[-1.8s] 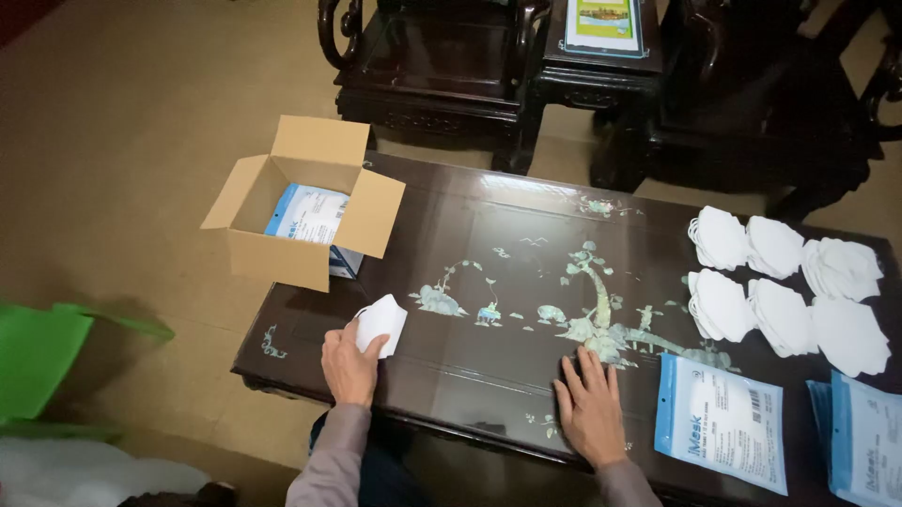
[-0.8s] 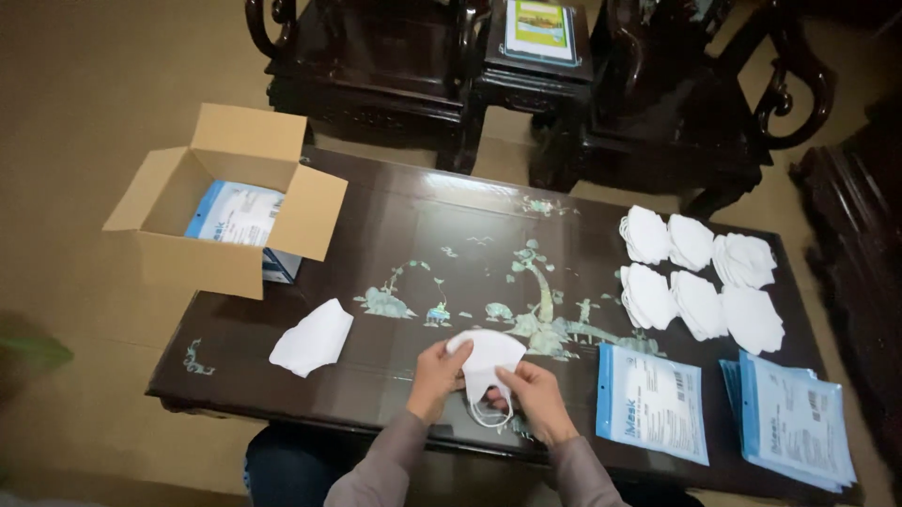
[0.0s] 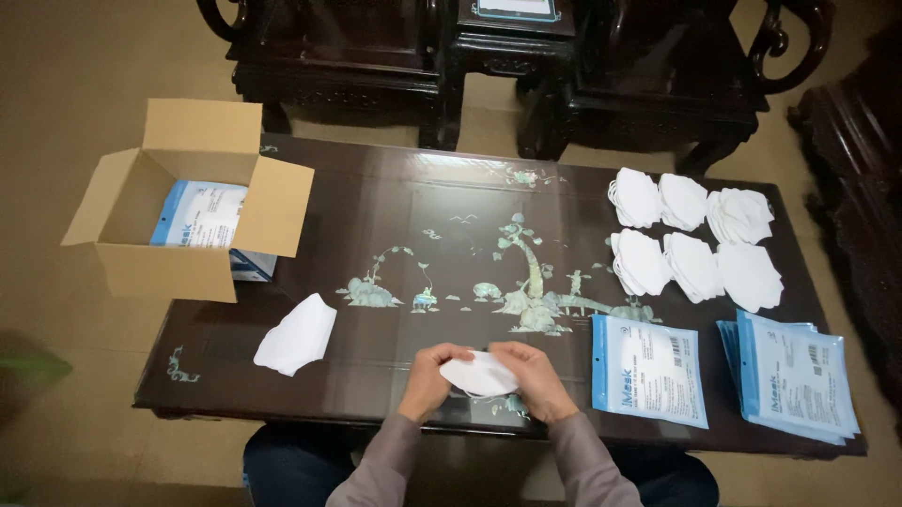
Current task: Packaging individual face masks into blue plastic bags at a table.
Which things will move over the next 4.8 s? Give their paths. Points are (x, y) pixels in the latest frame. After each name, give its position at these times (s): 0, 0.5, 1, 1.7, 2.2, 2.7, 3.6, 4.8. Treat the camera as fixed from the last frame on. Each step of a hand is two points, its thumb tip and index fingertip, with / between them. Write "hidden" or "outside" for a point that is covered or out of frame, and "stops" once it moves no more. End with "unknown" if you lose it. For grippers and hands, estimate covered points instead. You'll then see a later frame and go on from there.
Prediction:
blue plastic mask bag: (648, 370) (648, 370) (653, 369) (562, 354) (548, 361) (510, 373) (502, 361) (649, 375)
white face mask: (479, 373) (462, 358) (467, 362) (513, 376) hidden hidden hidden hidden
left hand: (461, 369)/(473, 361) (463, 351)/(466, 350) (467, 352)/(471, 351) (515, 372)/(511, 385) (514, 350)/(536, 361) (498, 361)/(514, 356) (481, 362)/(484, 333) (437, 352)/(424, 323)
right hand: (490, 356)/(488, 352) (564, 352)/(574, 339) (610, 368)/(617, 373) (537, 370)/(541, 364) (522, 383)/(529, 394) (561, 366)/(577, 347) (491, 368)/(496, 338) (522, 363)/(530, 331)

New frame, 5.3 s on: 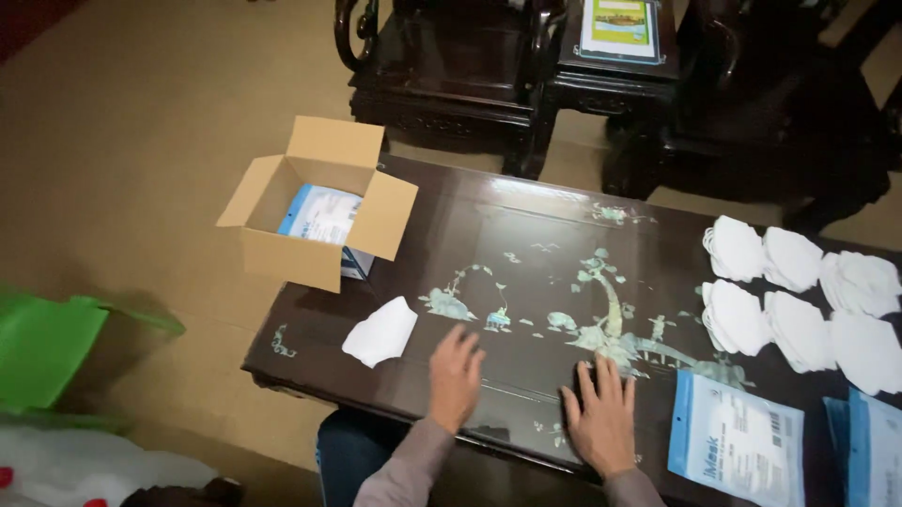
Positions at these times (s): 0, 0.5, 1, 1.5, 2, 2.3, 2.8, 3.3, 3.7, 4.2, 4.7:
blue plastic mask bag: (736, 438) (736, 438) (736, 438) (736, 438) (736, 438) (736, 438) (738, 440) (744, 443) (712, 425) (710, 423) (650, 402)
white face mask: (383, 330) (391, 326) (503, 388) (551, 354) (546, 404) (534, 385) (537, 388) (542, 390) (540, 391) (541, 390) (582, 418)
left hand: (479, 355)/(477, 338) (390, 339)/(364, 318) (490, 379)/(488, 382) (542, 378)/(535, 375) (537, 393)/(542, 382) (536, 377)/(537, 373) (537, 376)/(535, 379) (542, 378)/(543, 382) (540, 379)/(543, 382) (541, 379)/(542, 379) (585, 402)/(588, 411)
right hand: (564, 393)/(580, 366) (566, 392)/(579, 366) (580, 382)/(579, 361) (559, 374)/(556, 377) (564, 381)/(560, 378) (553, 381)/(557, 380) (680, 424)/(717, 417) (680, 433)/(700, 434) (654, 423)/(669, 418) (675, 433)/(669, 421) (621, 411)/(626, 411)

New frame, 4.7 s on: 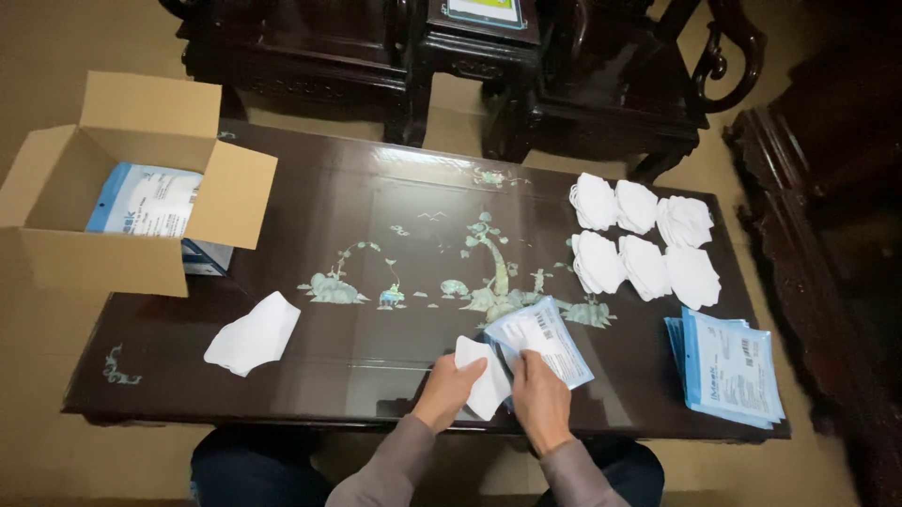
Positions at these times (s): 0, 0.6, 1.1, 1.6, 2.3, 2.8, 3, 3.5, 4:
blue plastic mask bag: (540, 348) (521, 353) (498, 357) (476, 356) (470, 361) (575, 354) (612, 364) stops
white face mask: (257, 332) (257, 332) (257, 332) (257, 332) (257, 332) (257, 332) (257, 332) (257, 332) (273, 323)
left hand: (483, 361)/(487, 368) (491, 357)/(498, 368) (487, 338)/(512, 351) (463, 346)/(461, 348) (450, 366)/(456, 335) (391, 345)/(380, 316) (391, 342)/(379, 315) (388, 341)/(378, 316) (275, 335)/(235, 322)
right hand: (516, 362)/(520, 360) (499, 366)/(502, 364) (475, 384)/(480, 393) (506, 364)/(504, 358) (460, 361)/(466, 329) (567, 362)/(578, 336) (602, 369)/(612, 342) (467, 354)/(476, 324) (467, 354)/(476, 324)

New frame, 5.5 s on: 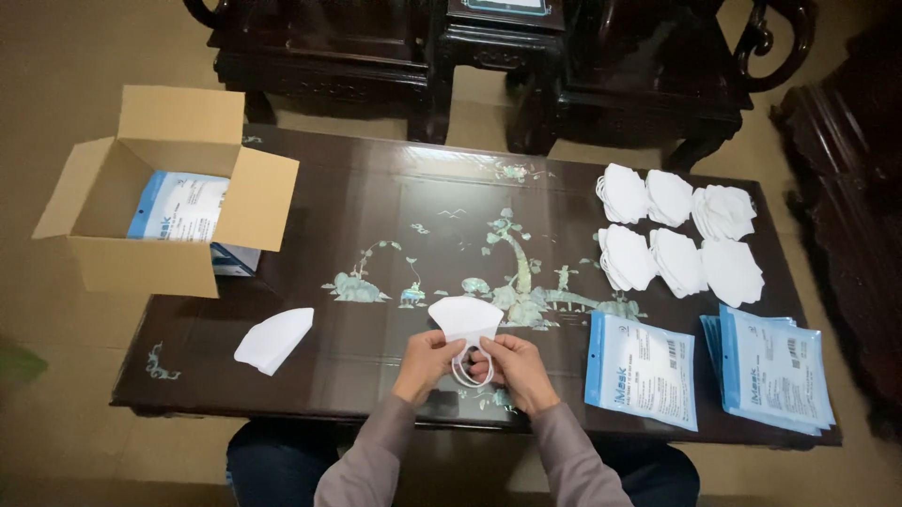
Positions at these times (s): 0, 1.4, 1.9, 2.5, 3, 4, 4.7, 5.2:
blue plastic mask bag: (641, 369) (650, 367) (605, 357) (549, 341) (526, 357) (496, 360) (518, 358) (631, 364)
white face mask: (467, 320) (459, 357) (487, 365) (507, 370) hidden hidden hidden hidden
left hand: (465, 341)/(459, 340) (462, 348)/(472, 341) (489, 357)/(496, 356) (514, 363)/(517, 372) (496, 331)/(534, 342) (483, 350)/(455, 365) (450, 346)/(446, 318) (422, 341)/(407, 310)
right hand: (480, 341)/(480, 346) (592, 357)/(622, 347) (572, 361)/(577, 363) (530, 363)/(534, 372) (498, 379)/(501, 382) (536, 352)/(557, 332) (509, 360)/(517, 330) (622, 359)/(633, 336)

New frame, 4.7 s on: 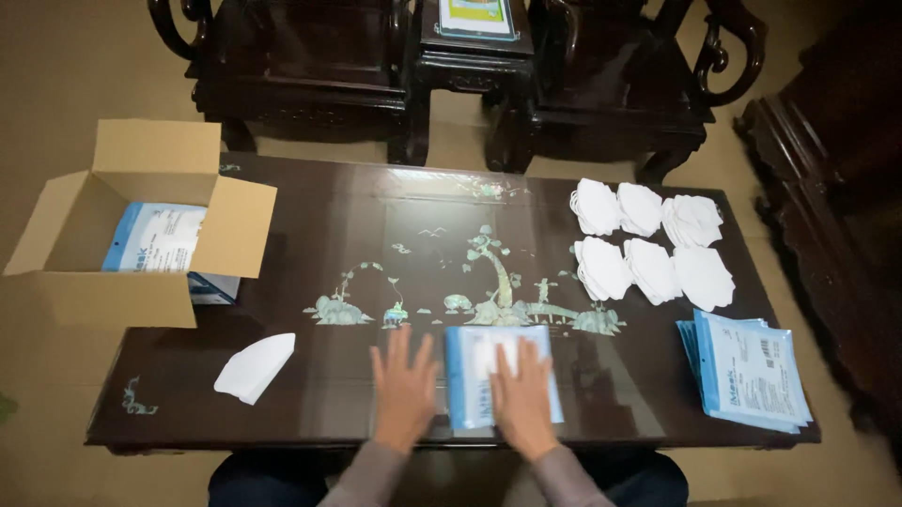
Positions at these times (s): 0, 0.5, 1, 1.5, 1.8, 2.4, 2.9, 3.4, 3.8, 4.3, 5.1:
blue plastic mask bag: (502, 375) (612, 374) (613, 376) (613, 376) (613, 376) (613, 376) (613, 376) (613, 376) (613, 376) (619, 375) (536, 366)
white face mask: (255, 366) (255, 366) (255, 366) (263, 367) (336, 373) (445, 346) (447, 367) (442, 375) (438, 372) (444, 378) (496, 376)
left hand: (433, 367)/(429, 338) (405, 363)/(389, 333) (366, 350)/(374, 354) (261, 379)/(231, 364) (321, 374)/(318, 376) (440, 363)/(435, 361) (437, 373)/(440, 362) (405, 361)/(444, 352) (441, 367)/(443, 364) (448, 371)/(451, 368) (509, 378)/(516, 377)
right hand: (493, 377)/(500, 347) (603, 369)/(612, 346) (477, 371)/(487, 339) (476, 373)/(486, 340) (483, 363)/(494, 332) (459, 361)/(459, 365) (456, 374)/(453, 370) (457, 370)/(454, 368) (501, 365)/(510, 353) (576, 372)/(588, 373) (513, 385)/(519, 382)

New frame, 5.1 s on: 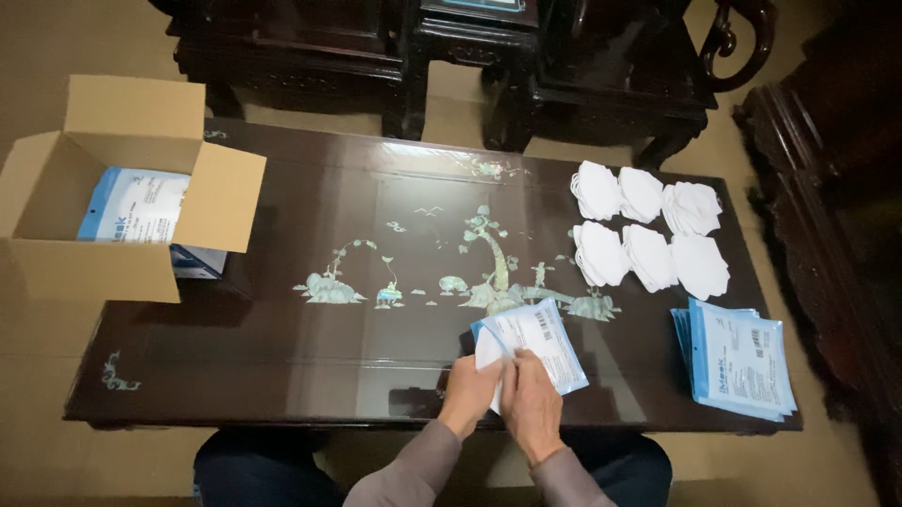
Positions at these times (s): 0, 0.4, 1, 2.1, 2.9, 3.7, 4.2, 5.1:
blue plastic mask bag: (531, 351) (503, 355) (478, 364) (453, 351) (457, 345) (464, 341) (454, 337) (118, 196)
left hand: (504, 363)/(510, 362) (488, 343)/(509, 353) (459, 348)/(457, 354) (466, 363)/(462, 328) (439, 349)/(397, 305) (446, 348)/(397, 315) (441, 350)/(432, 341) (94, 206)/(78, 206)
right hand: (507, 369)/(513, 367) (476, 391)/(482, 393) (508, 360)/(504, 347) (488, 362)/(513, 333) (475, 353)/(506, 327) (481, 349)/(487, 338) (490, 339)/(505, 328) (475, 343)/(495, 323)

